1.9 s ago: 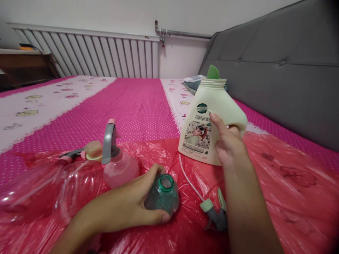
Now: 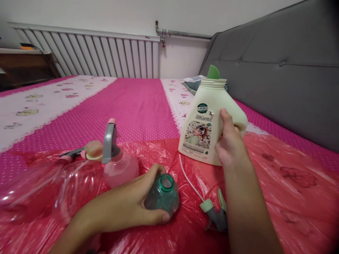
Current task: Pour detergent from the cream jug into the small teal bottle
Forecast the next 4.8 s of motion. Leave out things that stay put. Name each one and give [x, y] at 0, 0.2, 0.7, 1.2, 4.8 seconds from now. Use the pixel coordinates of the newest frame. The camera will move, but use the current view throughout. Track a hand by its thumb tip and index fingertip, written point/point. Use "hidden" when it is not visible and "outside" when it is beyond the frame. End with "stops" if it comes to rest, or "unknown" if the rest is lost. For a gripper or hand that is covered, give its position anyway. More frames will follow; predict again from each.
cream detergent jug: [211, 123] [211, 123] [211, 123] [211, 123] [238, 124]
left hand: [171, 217]/[161, 166] [171, 218]/[161, 166] [171, 217]/[160, 165] [171, 217]/[161, 166] [170, 217]/[167, 183]
right hand: [222, 107]/[218, 111] [219, 107]/[216, 111] [225, 106]/[218, 110] [231, 105]/[218, 110] [273, 88]/[252, 106]

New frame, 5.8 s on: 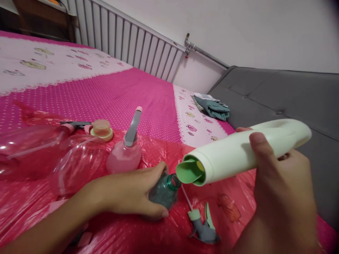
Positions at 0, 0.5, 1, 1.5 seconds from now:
cream detergent jug: [246, 150] [252, 143] [253, 141] [255, 139]
right hand: [250, 133]/[243, 135] [245, 137]/[244, 126] [245, 140]/[245, 126] [250, 139]/[248, 127]

